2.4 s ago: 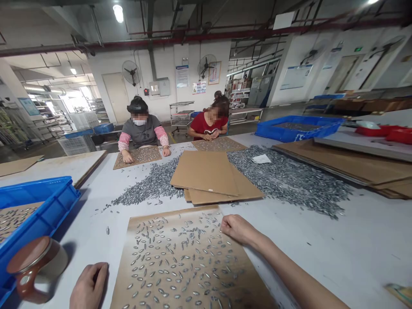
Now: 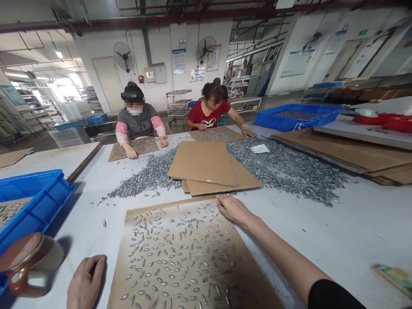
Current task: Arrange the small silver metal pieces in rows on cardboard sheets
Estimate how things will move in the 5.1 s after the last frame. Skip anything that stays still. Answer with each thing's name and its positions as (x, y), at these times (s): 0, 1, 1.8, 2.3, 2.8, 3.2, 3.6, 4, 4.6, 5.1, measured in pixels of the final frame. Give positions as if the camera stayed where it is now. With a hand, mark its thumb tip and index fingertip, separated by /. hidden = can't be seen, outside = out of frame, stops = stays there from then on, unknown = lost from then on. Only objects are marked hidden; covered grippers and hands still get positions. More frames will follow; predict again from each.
left hand: (103, 260)/(104, 263) (178, 214)/(181, 217) (177, 213)/(178, 217) (175, 206)/(175, 209) (175, 214)/(171, 213) (174, 213)/(176, 215) (180, 218)/(179, 221) (172, 210)/(172, 215) (175, 225)/(176, 227) (172, 228)/(172, 232)
right hand: (220, 205)/(219, 208) (192, 213)/(191, 218) (193, 210)/(194, 215) (189, 206)/(190, 209) (188, 215)/(188, 220) (187, 213)/(187, 217) (190, 217)/(190, 222) (185, 211)/(185, 215) (187, 222)/(188, 227) (186, 222)/(185, 225)

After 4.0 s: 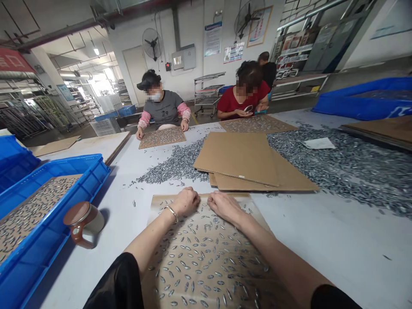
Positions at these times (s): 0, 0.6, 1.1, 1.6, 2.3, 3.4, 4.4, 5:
left hand: (196, 200)/(196, 204) (200, 214)/(200, 217) (196, 216)/(196, 220) (203, 218)/(202, 222) (205, 219)/(203, 223) (189, 216)/(190, 222) (195, 224)/(198, 229) (175, 216)/(176, 223)
right hand: (211, 203)/(210, 206) (213, 214)/(213, 218) (212, 213)/(210, 215) (215, 219)/(215, 224) (220, 216)/(221, 224) (219, 216)/(220, 225) (216, 233)/(216, 243) (237, 219)/(237, 227)

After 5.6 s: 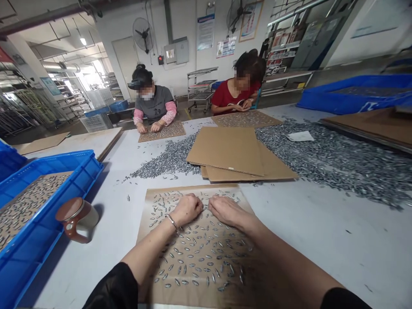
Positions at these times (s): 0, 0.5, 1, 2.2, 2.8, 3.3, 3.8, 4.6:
left hand: (199, 207)/(201, 211) (203, 206)/(204, 209) (201, 208)/(203, 210) (195, 192)/(191, 189) (192, 189)/(191, 192) (202, 201)/(202, 203) (204, 203)/(204, 204) (201, 197)/(203, 202)
right hand: (213, 205)/(215, 212) (210, 217)/(214, 225) unknown

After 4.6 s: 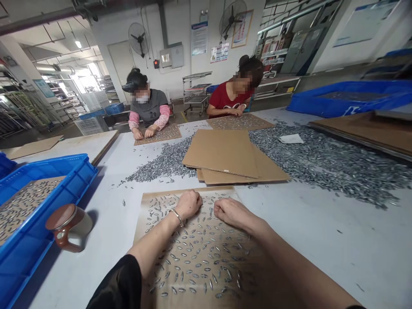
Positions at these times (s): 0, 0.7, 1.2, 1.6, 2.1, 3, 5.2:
left hand: (198, 200)/(200, 205) (178, 198)/(181, 202) (171, 203)/(174, 208) (173, 205)/(174, 212) (172, 205)/(174, 210) (181, 207)/(183, 212) unknown
right hand: (219, 211)/(219, 216) (210, 203)/(207, 207) (224, 195)/(221, 198) (220, 206)/(218, 211) (218, 206)/(219, 211) (199, 210)/(196, 215) (211, 269)/(211, 279)

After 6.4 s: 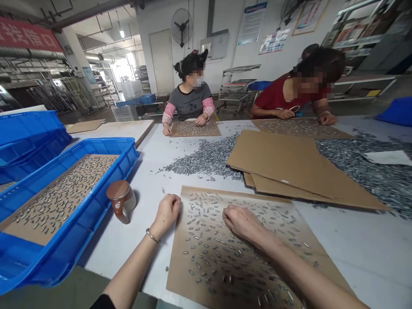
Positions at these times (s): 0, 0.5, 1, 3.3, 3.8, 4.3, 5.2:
handful of small silver metal pieces: hidden hidden hidden hidden (174, 160) (197, 221) (233, 290)
left hand: (177, 201)/(180, 204) (185, 193)/(189, 196) (187, 193)/(190, 196) (194, 156)/(200, 151) (168, 156)/(170, 153) (196, 208)/(197, 208) (233, 264)/(246, 277)
right hand: (228, 215)/(229, 222) (229, 196)/(229, 201) (225, 195)/(224, 200) (198, 149)/(198, 148) (252, 176)/(249, 181) (306, 218)/(297, 221) (292, 212)/(288, 218)

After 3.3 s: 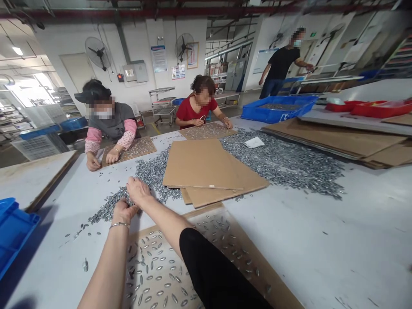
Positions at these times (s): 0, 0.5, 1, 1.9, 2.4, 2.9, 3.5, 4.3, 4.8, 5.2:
handful of small silver metal pieces: hidden (87, 221) outside outside outside outside outside outside hidden hidden
left hand: (127, 194)/(132, 185) (78, 217)/(76, 214) outside outside outside outside outside outside unknown
right hand: (127, 187)/(129, 184) (183, 205)/(183, 210) (235, 233)/(231, 238) (225, 227)/(225, 234) outside outside outside (219, 262)/(222, 274) outside outside

